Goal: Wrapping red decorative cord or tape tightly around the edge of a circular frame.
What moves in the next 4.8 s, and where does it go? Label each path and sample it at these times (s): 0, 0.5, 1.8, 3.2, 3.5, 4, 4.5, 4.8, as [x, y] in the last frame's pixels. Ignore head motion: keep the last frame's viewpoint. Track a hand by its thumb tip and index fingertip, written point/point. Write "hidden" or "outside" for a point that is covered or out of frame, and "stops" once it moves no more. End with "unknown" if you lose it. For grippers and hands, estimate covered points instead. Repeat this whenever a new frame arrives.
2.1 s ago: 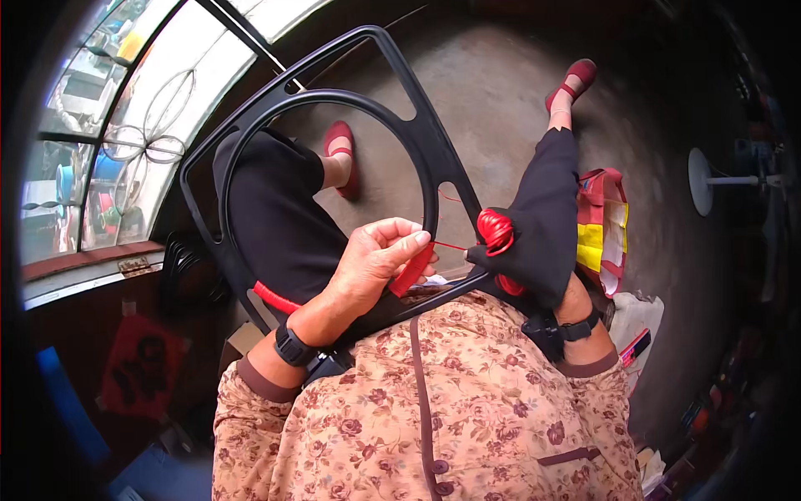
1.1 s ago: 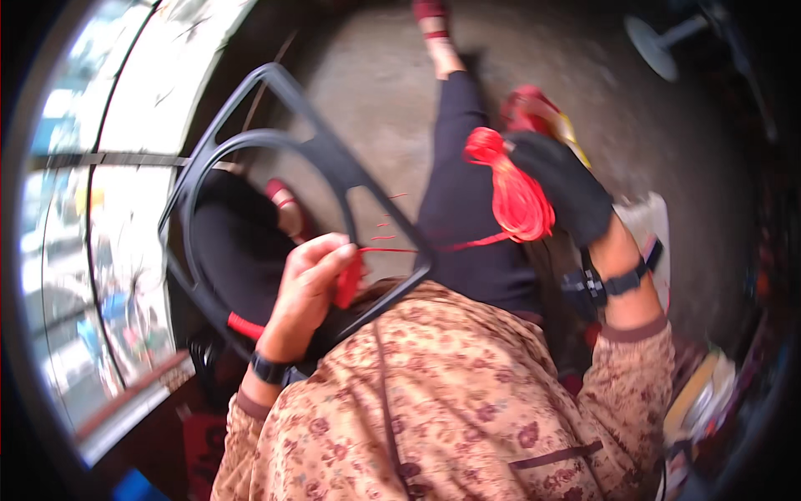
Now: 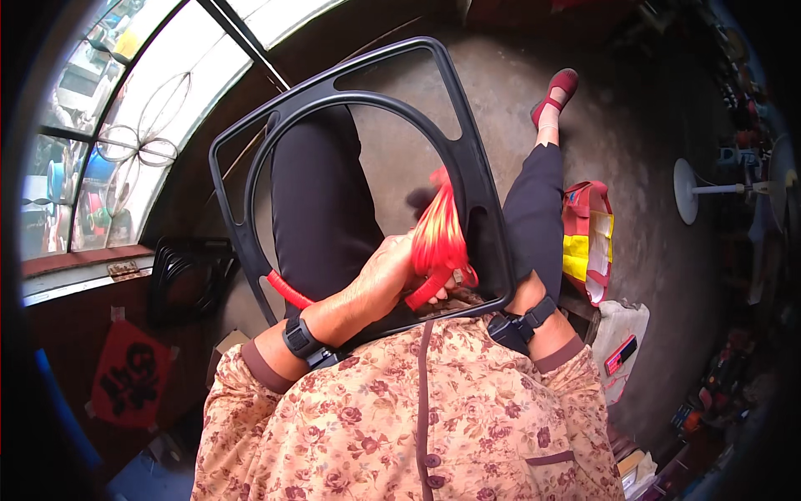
bundle of red cord: [441, 232] [627, 247] [453, 283] [466, 162] [425, 156] [445, 286] [620, 264] [630, 242]
left hand: [428, 226]/[449, 256] [429, 232]/[441, 254] [442, 245]/[441, 253] [442, 256]/[440, 253] [444, 252]/[438, 248] [443, 251]/[446, 253] [443, 244]/[443, 252] [442, 243]/[441, 244]
right hand: [468, 217]/[448, 191] [638, 235]/[628, 221] [475, 301]/[481, 226] [505, 174]/[496, 143] [426, 209]/[416, 198] [474, 286]/[458, 251] [633, 253]/[613, 244] [669, 220]/[653, 206]

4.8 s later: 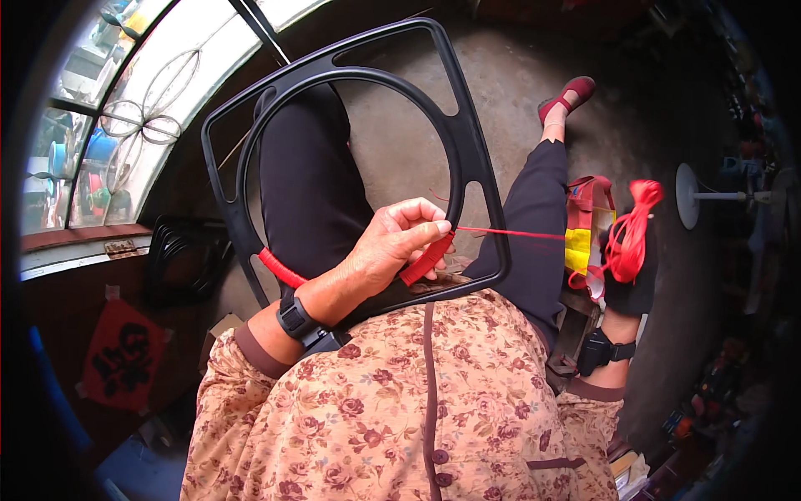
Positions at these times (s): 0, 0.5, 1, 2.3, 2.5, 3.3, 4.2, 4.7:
black plastic frame with circular ring: [352, 178] [345, 180] [346, 180] [329, 187] [335, 184] [343, 179] [345, 182] [349, 182]
bundle of red cord: [632, 233] [620, 136] [416, 181] [721, 249] [661, 238] [533, 223] [437, 208] [437, 264]
left hand: [445, 221]/[444, 224] [443, 229]/[439, 230] [448, 232]/[444, 227] [409, 213]/[414, 215] [438, 220]/[439, 224] [433, 215]/[435, 219] [442, 227]/[437, 229] [441, 218]/[441, 225]
right hand: [671, 213]/[656, 199] [633, 157]/[637, 131] [432, 181]/[412, 158] [746, 368]/[748, 357] [687, 292]/[684, 279] [533, 211]/[522, 203] [464, 191]/[450, 152] [473, 255]/[458, 231]

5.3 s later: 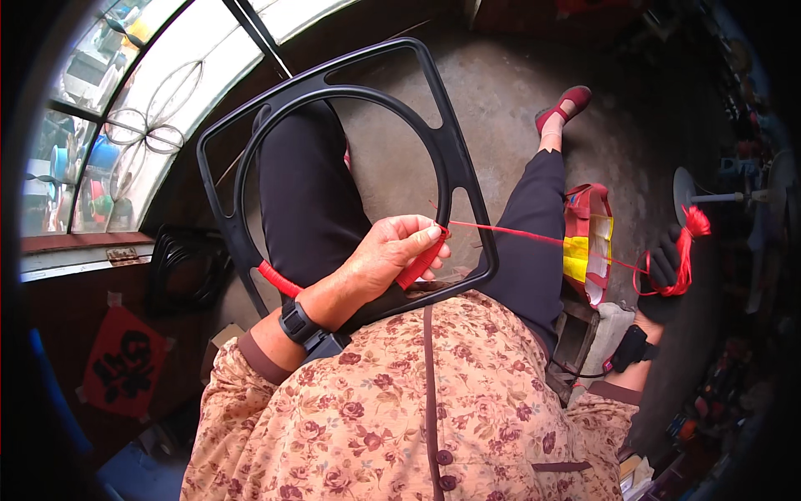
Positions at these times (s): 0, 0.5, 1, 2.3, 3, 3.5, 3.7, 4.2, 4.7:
bundle of red cord: [685, 250] [602, 156] [422, 200] [606, 177] [440, 233] [496, 264] [639, 238] [623, 182] [411, 144]
right hand: [679, 253]/[672, 237] [602, 173]/[615, 142] [444, 193]/[427, 169] [613, 205]/[623, 184] [467, 214]/[452, 179] [504, 271]/[499, 232] [627, 248]/[611, 229] [636, 196]/[630, 175] [414, 199]/[407, 190]

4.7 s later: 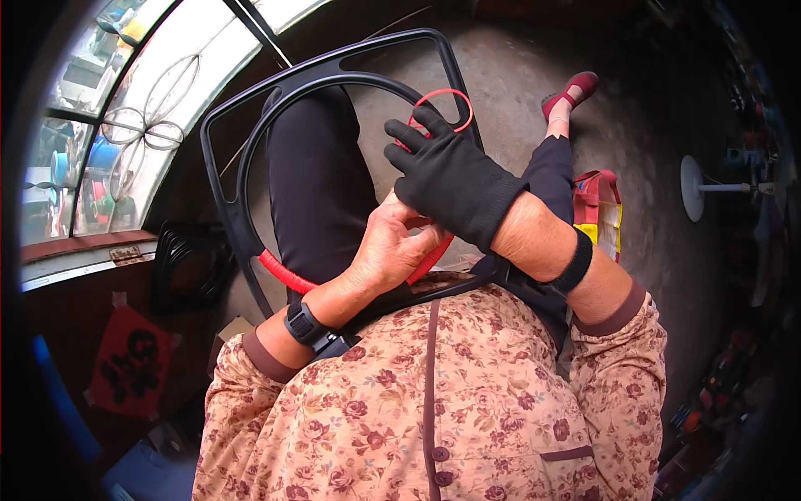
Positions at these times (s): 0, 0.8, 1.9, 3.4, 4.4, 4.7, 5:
bundle of red cord: [414, 130] [542, 242] hidden [569, 126] [472, 252] [607, 245] [607, 278]
left hand: [450, 226]/[447, 215] [440, 214]/[443, 223] [446, 222]/[444, 219] [445, 215]/[442, 220] [448, 214]/[453, 226] [443, 227]/[448, 237] [441, 214]/[448, 218]
right hand: [419, 186]/[411, 177] [566, 231]/[548, 197] [421, 179]/[412, 171] [576, 130]/[577, 101] [472, 254]/[461, 225] [630, 224]/[603, 206] [654, 239]/[632, 213]

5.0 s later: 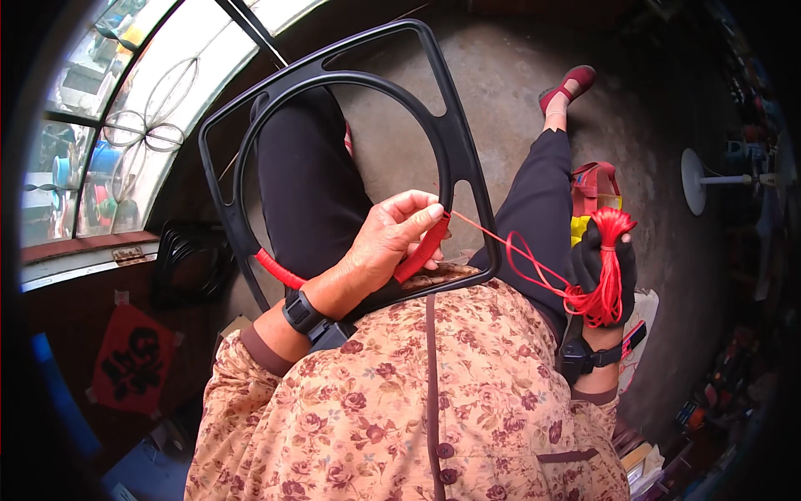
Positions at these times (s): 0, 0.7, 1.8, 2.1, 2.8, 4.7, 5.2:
bundle of red cord: [606, 269] [436, 132] [441, 257] [651, 221] [632, 103] [614, 155] [532, 192]
right hand: [652, 229]/[629, 203] [487, 135]/[475, 81] [483, 255]/[470, 251] [660, 218]/[646, 212] [655, 121]/[647, 98] [602, 153]/[612, 120] [412, 181]/[397, 169]

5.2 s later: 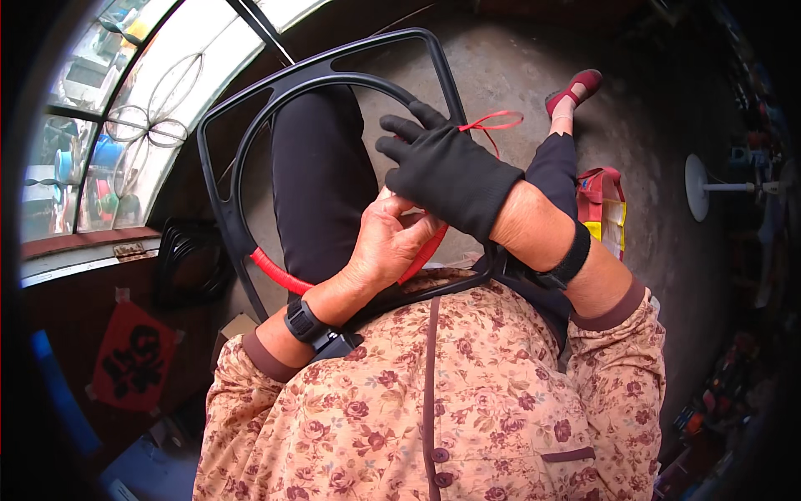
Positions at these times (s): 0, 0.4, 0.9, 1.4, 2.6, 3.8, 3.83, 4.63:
bundle of red cord: [538, 197] [446, 237] [654, 227] [531, 78] [560, 233] [675, 226] [676, 224] hidden
left hand: [442, 212]/[436, 212] [441, 212]/[442, 212] [438, 206]/[444, 212] [440, 210]/[441, 210] [445, 213]/[450, 226] [442, 207]/[441, 211] [446, 207]/[443, 211] [435, 222]/[433, 212]
right hand: [417, 184]/[403, 171] [479, 232]/[460, 200] [662, 220]/[639, 195] [533, 118]/[539, 75] [588, 215]/[556, 185] [696, 224]/[688, 210] [699, 229]/[691, 215] [417, 181]/[403, 163]

